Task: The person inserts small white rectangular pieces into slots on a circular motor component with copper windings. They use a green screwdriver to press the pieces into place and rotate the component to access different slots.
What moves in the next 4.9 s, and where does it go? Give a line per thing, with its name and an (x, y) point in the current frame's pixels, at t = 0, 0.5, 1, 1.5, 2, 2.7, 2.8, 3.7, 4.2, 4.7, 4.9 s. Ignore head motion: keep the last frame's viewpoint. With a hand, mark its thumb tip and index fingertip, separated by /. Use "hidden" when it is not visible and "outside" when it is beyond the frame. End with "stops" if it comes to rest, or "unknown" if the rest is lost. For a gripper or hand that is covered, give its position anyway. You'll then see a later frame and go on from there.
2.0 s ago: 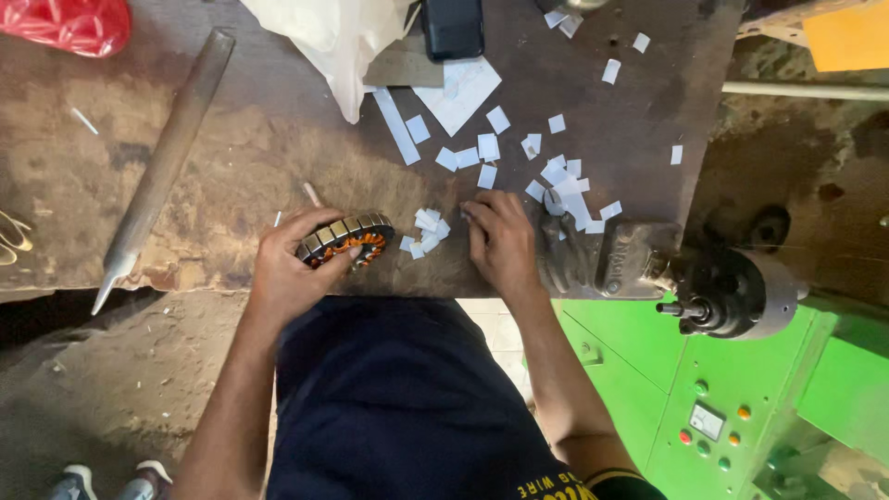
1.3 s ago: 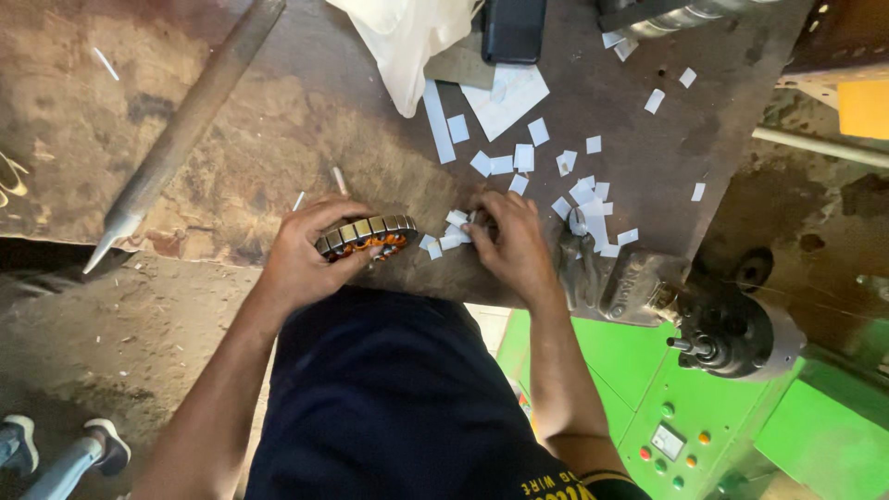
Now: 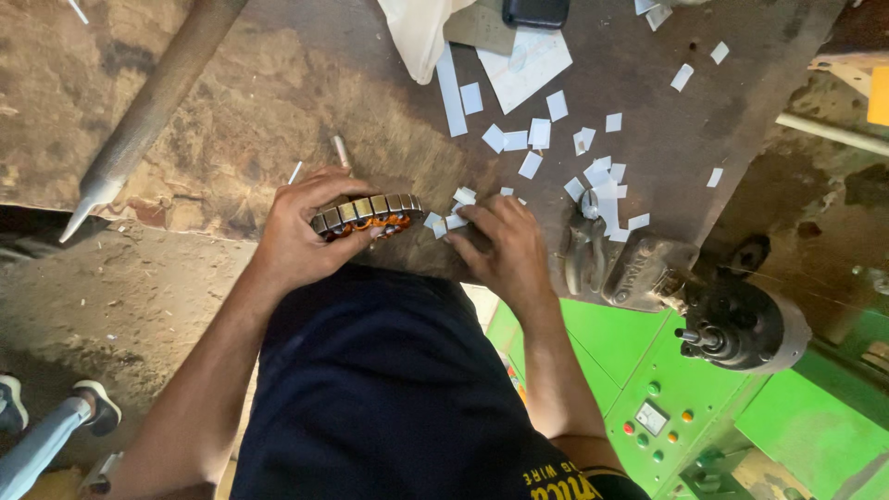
round motor stator with copper windings: (367, 217) (366, 218) (367, 221) (368, 222) (370, 229) stops
small white insulation piece: hidden hidden (441, 244) (400, 241) (395, 242) (403, 243) (405, 242) hidden hidden hidden hidden
left hand: (377, 231)/(375, 196) (375, 223)/(364, 192) (373, 241)/(366, 191) (379, 232)/(368, 210) (379, 242)/(370, 220) (381, 249)/(368, 225) (383, 249)/(370, 225) (386, 250)/(369, 227) (379, 252)/(377, 212) (375, 257)/(371, 218) (380, 254)/(376, 220)
right hand: (450, 238)/(462, 213) (463, 230)/(467, 215) (441, 233)/(440, 226) (406, 241)/(409, 223) (408, 236)/(405, 228) (426, 241)/(417, 242) (431, 245)/(417, 240) (394, 239)/(390, 234) (401, 240)/(383, 233) (394, 242)/(431, 186) (396, 236)/(435, 190)

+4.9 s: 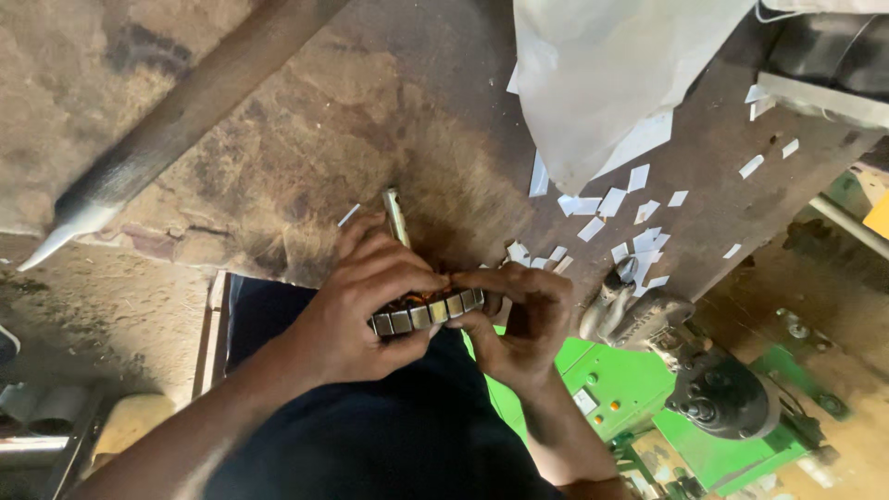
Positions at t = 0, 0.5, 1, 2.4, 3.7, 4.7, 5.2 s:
round motor stator with copper windings: (428, 311) (440, 291) (445, 284) (447, 279) (446, 294) (440, 282) (440, 269)
left hand: (430, 331)/(435, 294) (433, 347)/(446, 286) (447, 342)/(457, 274) (454, 290)/(452, 258) (458, 305)/(446, 285) (444, 292)/(435, 273) (444, 291)/(430, 262)
right hand: (455, 316)/(518, 284) (477, 311)/(526, 272) (476, 300)/(536, 297) (527, 299)/(535, 297) (478, 293)/(485, 292) (481, 294)/(489, 297) (469, 279)/(481, 287)

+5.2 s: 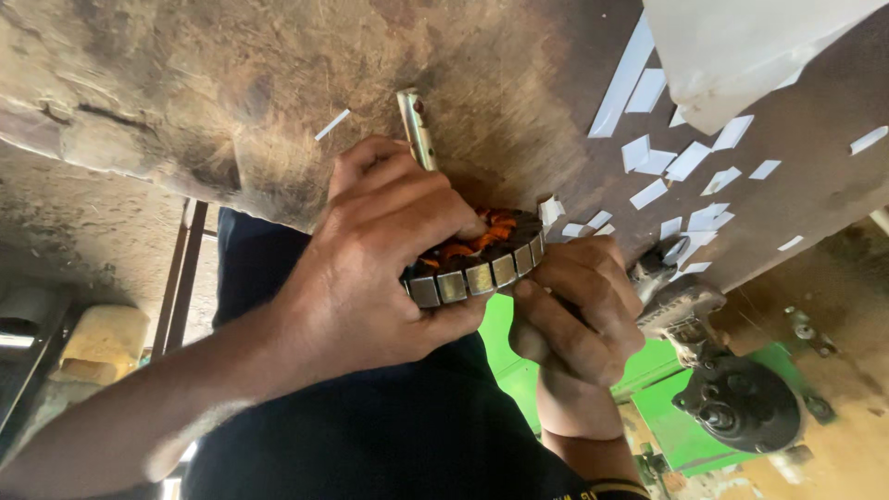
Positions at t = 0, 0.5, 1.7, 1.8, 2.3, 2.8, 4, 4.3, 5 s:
round motor stator with copper windings: (472, 256) (483, 246) (460, 261) (455, 256) (454, 235) (471, 265) (492, 250) (492, 253) (454, 266)
small white insulation piece: hidden hidden hidden hidden hidden hidden hidden (579, 296) (495, 346)
left hand: (471, 283)/(461, 246) (479, 281)/(466, 234) (451, 338)/(477, 251) (457, 338)/(477, 248) (459, 323)/(477, 243) (475, 335)/(487, 246) (505, 265)/(500, 226) (472, 276)/(499, 231) (449, 352)/(421, 246)
right hand: (509, 273)/(525, 288) (508, 293)/(521, 279) (513, 298)/(603, 266) (505, 285)/(599, 260) (502, 263)/(580, 238) (480, 329)/(518, 312) (578, 270)/(587, 266) (586, 296)/(598, 294) (509, 345)/(510, 345)

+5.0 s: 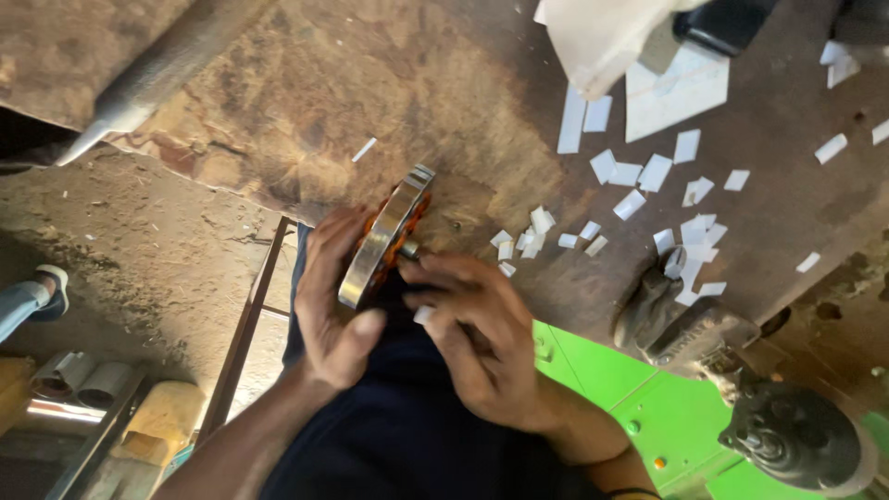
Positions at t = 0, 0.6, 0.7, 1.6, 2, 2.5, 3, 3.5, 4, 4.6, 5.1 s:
round motor stator with copper windings: (388, 237) (386, 216) (387, 216) (396, 217) (409, 206) (417, 202) (426, 204) (429, 199) (424, 206) (432, 221) (434, 221)
small white insulation piece: (424, 315) hidden hidden (461, 303) (454, 286) (463, 270) (436, 288) (427, 287) (490, 248) hidden hidden
left hand: (377, 312)/(364, 222) (392, 239)/(390, 182) (394, 239)/(395, 184) (409, 243)/(408, 187) (428, 230)/(422, 174) (432, 236)/(434, 171) (447, 233)/(438, 169) (451, 241)/(438, 167) (438, 241)/(438, 176) (433, 250)/(436, 181) (446, 262)/(442, 181)
right hand: (439, 318)/(436, 314) (427, 229)/(428, 216) (426, 226)/(428, 218) (470, 297)/(478, 313) (442, 287)/(471, 308) (461, 265)/(492, 288) (420, 314)/(439, 312) (403, 313)/(422, 310) (488, 244)/(520, 254) (496, 249)/(519, 250) (486, 245)/(509, 258)

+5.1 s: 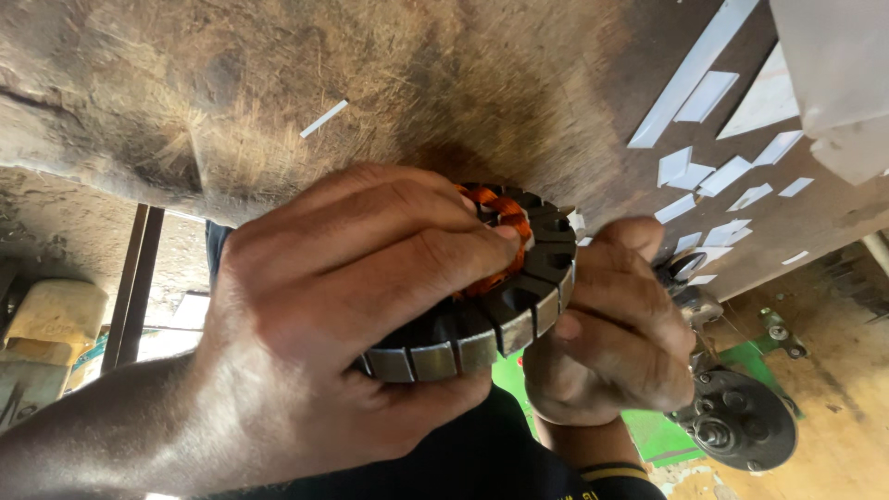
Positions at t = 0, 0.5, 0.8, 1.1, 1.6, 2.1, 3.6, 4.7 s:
round motor stator with copper windings: (468, 282) (487, 277) (487, 277) (479, 288) (458, 301) (469, 303) (468, 323) (439, 334)
left hand: (491, 349)/(509, 248) (514, 352)/(536, 229) (508, 352)/(528, 233) (498, 368)/(517, 257) (522, 387)/(523, 277) (501, 403)/(531, 281) (451, 365)/(470, 298) (421, 369)/(473, 300)
right hand: (544, 319)/(571, 332) (492, 319)/(540, 344) (476, 343)/(536, 343) (533, 323)/(547, 341) (553, 354)/(631, 365) (492, 390)/(543, 376) (559, 350)/(708, 305) (493, 372)/(512, 394)

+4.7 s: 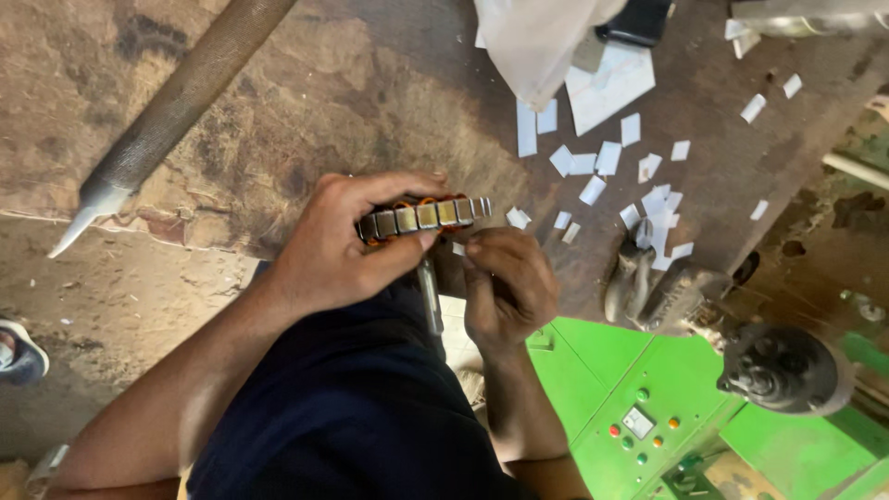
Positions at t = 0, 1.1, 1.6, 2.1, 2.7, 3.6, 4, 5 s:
round motor stator with copper windings: (424, 221) (438, 203) (446, 208) (450, 203) (444, 222) (443, 231) (450, 228) (441, 197)
small white insulation piece: (460, 249) (488, 234) (485, 228) hidden hidden hidden hidden hidden
left hand: (418, 239)/(438, 203) (449, 230)/(454, 188) (459, 230)/(463, 189) (466, 228)/(464, 175) (470, 258)/(481, 206) (466, 270)/(476, 233) (468, 276)/(478, 226) (438, 235)/(452, 178)
right hand: (467, 249)/(474, 250) (489, 242)/(502, 246) (485, 228)/(500, 237) (469, 224)/(486, 235) (484, 246)/(496, 259) (486, 243)/(557, 238) (492, 263)/(559, 237) (543, 238)/(545, 230)

